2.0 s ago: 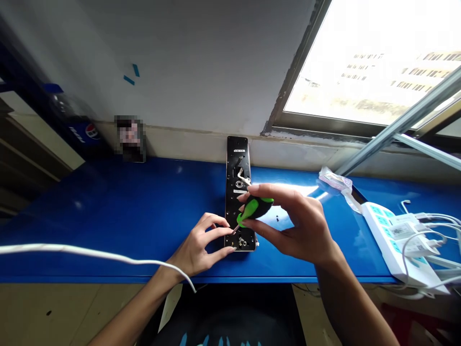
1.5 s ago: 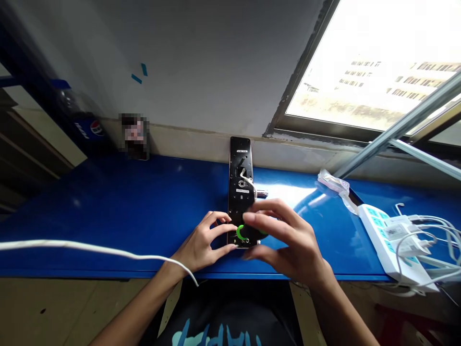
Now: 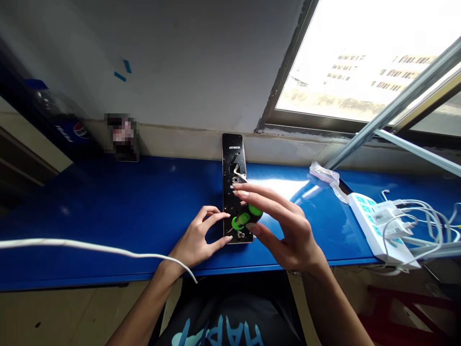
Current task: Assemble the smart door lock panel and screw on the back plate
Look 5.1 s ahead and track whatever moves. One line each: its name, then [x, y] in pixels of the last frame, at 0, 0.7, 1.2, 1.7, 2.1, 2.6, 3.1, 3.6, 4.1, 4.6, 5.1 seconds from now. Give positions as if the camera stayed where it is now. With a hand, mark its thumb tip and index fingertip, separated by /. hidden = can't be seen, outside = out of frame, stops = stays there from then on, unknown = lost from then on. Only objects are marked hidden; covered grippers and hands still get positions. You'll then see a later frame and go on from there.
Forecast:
green and black screwdriver: [246, 217] [244, 227] [314, 193] [314, 197] [332, 200] [339, 196] [318, 189] [259, 172] [237, 174] [246, 174] [248, 176]
small black screw: hidden hidden hidden [275, 213] [276, 212] [254, 211] [245, 211] [230, 201] hidden hidden hidden
left hand: [228, 236]/[229, 217] [227, 236]/[228, 216] [245, 208]/[254, 205] [272, 209]/[272, 213] [275, 217]/[277, 214] [266, 211]/[260, 210] [253, 214]/[244, 212] [232, 215]/[231, 203] [227, 214]/[227, 201] stops
right hand: [249, 229]/[241, 198] [234, 237]/[233, 210] [296, 202]/[329, 173] [301, 203]/[322, 182] [314, 204]/[349, 184] [313, 200]/[371, 179] [295, 194]/[344, 172] [244, 187]/[270, 152] [225, 193]/[228, 161] [257, 176]/[251, 153] [255, 180]/[253, 159]

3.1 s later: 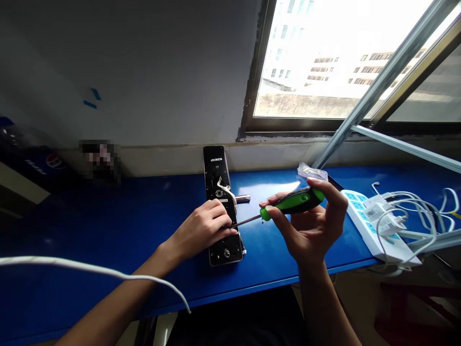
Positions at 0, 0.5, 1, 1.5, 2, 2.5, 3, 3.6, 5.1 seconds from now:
green and black screwdriver: [288, 204] [227, 191] [205, 196] [213, 196] [213, 199] [213, 201] [210, 197] [210, 204] [207, 201]
small black screw: [233, 226] [213, 219] hidden hidden hidden hidden hidden hidden hidden
left hand: [237, 231]/[228, 230] [215, 234]/[214, 222] stops
right hand: [269, 210]/[309, 184] [218, 206]/[230, 171] [198, 216]/[190, 185] [226, 195]/[213, 174] [224, 201]/[214, 181] [220, 205]/[210, 181] [226, 196]/[207, 177] [215, 210]/[205, 185] [215, 206]/[201, 181]

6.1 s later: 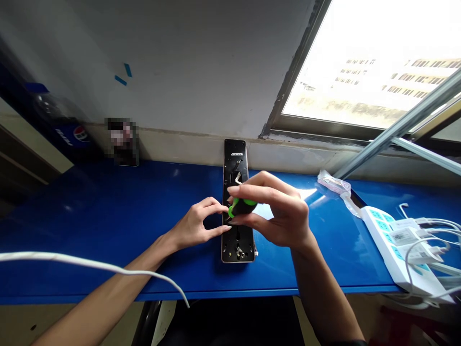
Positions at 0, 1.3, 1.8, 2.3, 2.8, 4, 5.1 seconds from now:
green and black screwdriver: [241, 206] [233, 204] [289, 184] [312, 183] [301, 184] [279, 167] [270, 168]
small black screw: hidden hidden hidden [281, 222] [281, 222] [239, 207] [251, 193]
left hand: [228, 228]/[229, 214] [228, 228]/[228, 215] [236, 223]/[242, 207] [271, 225]/[268, 222] [269, 218]/[269, 216] [240, 211]/[241, 209] [242, 212]/[243, 200]
right hand: [235, 219]/[231, 188] [232, 216]/[226, 192] [267, 200]/[300, 162] [301, 189]/[312, 166] [293, 191]/[300, 168] [264, 177]/[291, 144] [273, 174]/[269, 147]

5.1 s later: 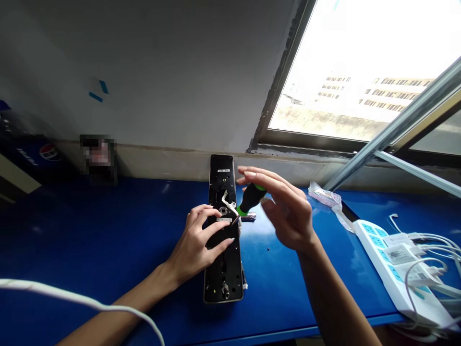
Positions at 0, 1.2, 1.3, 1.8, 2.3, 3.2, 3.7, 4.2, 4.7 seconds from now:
green and black screwdriver: [250, 198] [251, 202] [253, 203] [251, 201] [249, 208] [251, 203] [251, 205] [255, 198] [268, 211]
left hand: [228, 237]/[230, 224] [226, 236]/[231, 222] [226, 236]/[230, 222] [227, 236]/[231, 222] [227, 237]/[230, 223] [227, 235]/[231, 222] [228, 235]/[231, 223] [228, 235]/[232, 222] [248, 236]/[252, 228]
right hand: [255, 203]/[247, 177] [259, 210]/[255, 185] [258, 211]/[253, 183] [264, 203]/[250, 182] [254, 218]/[251, 193] [252, 215]/[243, 182] [254, 213]/[241, 188] [249, 212]/[248, 183] [262, 223]/[258, 207]

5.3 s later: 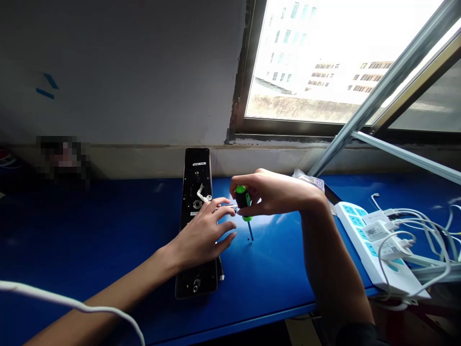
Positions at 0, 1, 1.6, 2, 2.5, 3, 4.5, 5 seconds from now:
green and black screwdriver: [244, 205] [201, 160] [194, 163] [195, 165] [193, 166] [177, 160] [166, 179] [155, 180]
black smart door lock panel: [197, 221] [197, 221] [197, 221] [197, 221] [197, 221] [197, 221] [198, 232] [201, 234]
small black screw: [249, 239] [192, 217] [195, 220] [195, 218] [195, 220] [191, 213] hidden hidden
left hand: [235, 233]/[237, 231] [188, 221]/[193, 212] [192, 222]/[194, 219] [190, 221]/[191, 221] [190, 223]/[190, 222] [185, 216]/[186, 214] [195, 231]/[193, 199] [193, 227]/[194, 203]
right hand: [242, 214]/[241, 205] [192, 168]/[194, 138] [187, 175]/[187, 141] [189, 177]/[184, 142] [188, 177]/[182, 142] [176, 183]/[173, 125] [177, 182]/[154, 154] [178, 179]/[138, 151]

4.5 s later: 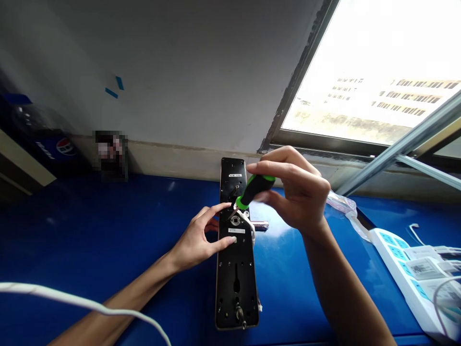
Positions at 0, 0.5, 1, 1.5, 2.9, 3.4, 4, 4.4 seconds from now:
left hand: [233, 238]/[231, 205] [231, 234]/[231, 209] [231, 232]/[231, 209] stops
right hand: [255, 193]/[251, 166] [261, 191]/[246, 163] [252, 201]/[251, 169] [265, 191]/[248, 161] [253, 197]/[241, 168] [249, 203]/[240, 170] [241, 215]/[240, 180] [238, 209]/[240, 175]

